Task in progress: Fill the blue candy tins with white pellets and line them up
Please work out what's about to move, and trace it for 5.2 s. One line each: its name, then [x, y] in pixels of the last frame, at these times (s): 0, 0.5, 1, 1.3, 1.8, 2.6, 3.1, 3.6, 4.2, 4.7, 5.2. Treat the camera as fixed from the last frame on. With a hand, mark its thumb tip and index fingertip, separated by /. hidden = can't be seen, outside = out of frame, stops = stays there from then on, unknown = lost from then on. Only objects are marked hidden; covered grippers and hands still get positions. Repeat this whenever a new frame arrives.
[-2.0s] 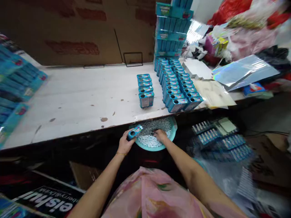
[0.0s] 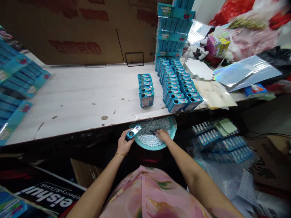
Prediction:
metal scoop: [154, 133] [150, 129] [153, 129] [160, 127] [164, 132] [158, 135] [155, 133] [159, 132] [153, 128] [154, 128] [163, 127]
blue candy tin: [133, 133] [139, 133] [141, 132] [138, 130] [150, 106] [148, 104] stops
blue candy tin: hidden hidden hidden hidden hidden hidden hidden hidden [133, 137] [145, 130] [137, 130]
left hand: [135, 136]/[132, 130] [141, 136]/[141, 128] [140, 137]/[142, 128] [136, 136]/[137, 126] [149, 110]/[147, 101] outside outside unknown
right hand: [157, 135]/[156, 133] [159, 132]/[157, 130] [161, 132]/[159, 129] [169, 130]/[165, 127] [171, 135]/[168, 131] [161, 138]/[161, 135] [161, 137]/[160, 134] [162, 135]/[161, 134] [159, 132]/[157, 127] [161, 128]/[159, 126] [167, 129]/[165, 127]

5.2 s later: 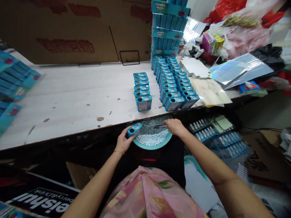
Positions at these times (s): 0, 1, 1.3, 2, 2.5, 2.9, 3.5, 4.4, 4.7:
metal scoop: [160, 126] [148, 128] [147, 127] [148, 131] [147, 127] [147, 124] [148, 132] [144, 127] [158, 132]
blue candy tin: [134, 130] [138, 131] [140, 131] [128, 132] [138, 130] [139, 130] [128, 131] [138, 129] [133, 131]
left hand: [136, 134]/[133, 127] [139, 134]/[140, 126] [141, 134]/[142, 126] [130, 136]/[126, 128] [139, 134]/[139, 126] [138, 134]/[139, 126] [130, 135]/[126, 128] [137, 134]/[137, 127] [133, 136]/[132, 129]
right hand: [164, 128]/[162, 126] [157, 128]/[155, 127] [154, 127]/[153, 127] [152, 133]/[150, 131] [156, 128]/[154, 126] [156, 126]/[155, 126] [152, 135]/[151, 131] [152, 127]/[151, 127] [162, 132]/[160, 129]

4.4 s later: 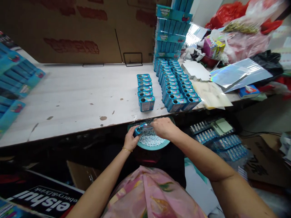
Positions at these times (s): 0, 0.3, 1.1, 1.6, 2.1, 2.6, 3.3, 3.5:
metal scoop: [147, 127] [159, 132] [148, 129] [150, 128] [151, 129] [163, 125] [131, 75] [131, 71]
blue candy tin: [147, 104] [147, 104] [147, 104] [147, 104] [147, 104] [147, 104] [145, 100] [147, 94]
blue candy tin: [140, 129] [135, 131] [138, 131] [138, 132] [139, 133] [142, 125] [145, 105] [147, 97]
left hand: [139, 134]/[139, 127] [135, 135]/[134, 128] [138, 135]/[139, 127] [138, 136]/[140, 128] [140, 136]/[140, 129] [140, 130]/[141, 120] [150, 109]/[136, 95] [151, 102]/[137, 89]
right hand: [155, 127]/[154, 127] [163, 133]/[161, 130] [157, 131]/[154, 128] [156, 130]/[156, 130] [160, 131]/[156, 128] [171, 129]/[168, 124] [137, 80]/[136, 79] [137, 75]/[136, 75]

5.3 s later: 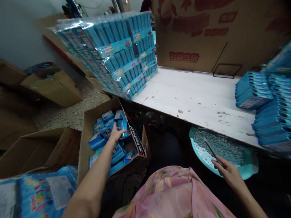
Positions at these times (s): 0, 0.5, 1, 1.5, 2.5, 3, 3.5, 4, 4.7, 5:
metal scoop: [211, 151] [216, 151] [230, 160] [213, 151] [230, 145] [227, 140] [224, 137] [226, 145] [210, 147] [224, 143]
blue candy tin: hidden [173, 137] [174, 151] [172, 150] [205, 135] [205, 136] [212, 143] [201, 136] [195, 134] [202, 135]
right hand: [212, 161]/[211, 156] [223, 163]/[219, 156] [239, 167]/[233, 164] [212, 153]/[211, 151] [242, 155]/[236, 148] [241, 147]/[236, 145] [216, 143]/[216, 144] [236, 155]/[231, 153] [214, 152]/[212, 149] [234, 154]/[230, 147]

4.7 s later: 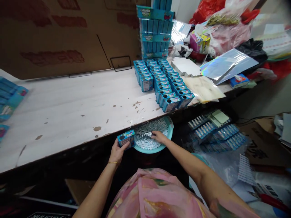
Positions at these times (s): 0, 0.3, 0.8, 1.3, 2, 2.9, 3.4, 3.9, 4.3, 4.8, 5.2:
metal scoop: [148, 134] [148, 130] [145, 130] [159, 130] [151, 129] [152, 129] [149, 135] [153, 128] [146, 130] [142, 132] [158, 130]
blue candy tin: [126, 140] [132, 135] [136, 134] [134, 135] [130, 136] [136, 134] [128, 136] [137, 133] [136, 135] stops
left hand: [129, 142]/[125, 137] [135, 139]/[132, 134] [140, 138]/[138, 132] [136, 138]/[133, 133] [133, 139]/[129, 134] [137, 138]/[133, 132] [133, 138]/[126, 135] [139, 137]/[135, 132] [140, 138]/[137, 132] [140, 137]/[137, 131] [136, 139]/[133, 133]
right hand: [151, 137]/[150, 134] [156, 133]/[153, 129] [153, 131]/[151, 129] [163, 131]/[161, 129] [158, 133]/[155, 129] [160, 130]/[158, 128] [149, 139]/[148, 135] [161, 132]/[158, 128] [154, 130]/[153, 129] [150, 131]/[150, 131] [165, 131]/[163, 130]

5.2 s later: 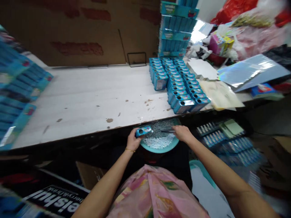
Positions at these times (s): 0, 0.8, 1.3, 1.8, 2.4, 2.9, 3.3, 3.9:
metal scoop: [167, 131] [159, 130] [153, 131] [167, 130] [167, 136] [164, 138] [161, 137] [158, 140]
blue candy tin: [144, 131] [141, 132] [147, 133] [146, 135] [148, 131] [162, 87] stops
left hand: [145, 136]/[142, 130] [142, 135]/[139, 130] [148, 136]/[147, 130] [140, 138]/[145, 131] [147, 134]/[144, 127] [160, 94]/[153, 85] [76, 126]/[59, 121] unknown
right hand: [174, 133]/[172, 131] [167, 134]/[164, 130] [161, 132]/[160, 129] [173, 133]/[172, 131] [172, 139]/[170, 136] [170, 143]/[167, 139] [166, 141]/[165, 138] [162, 144]/[162, 141]

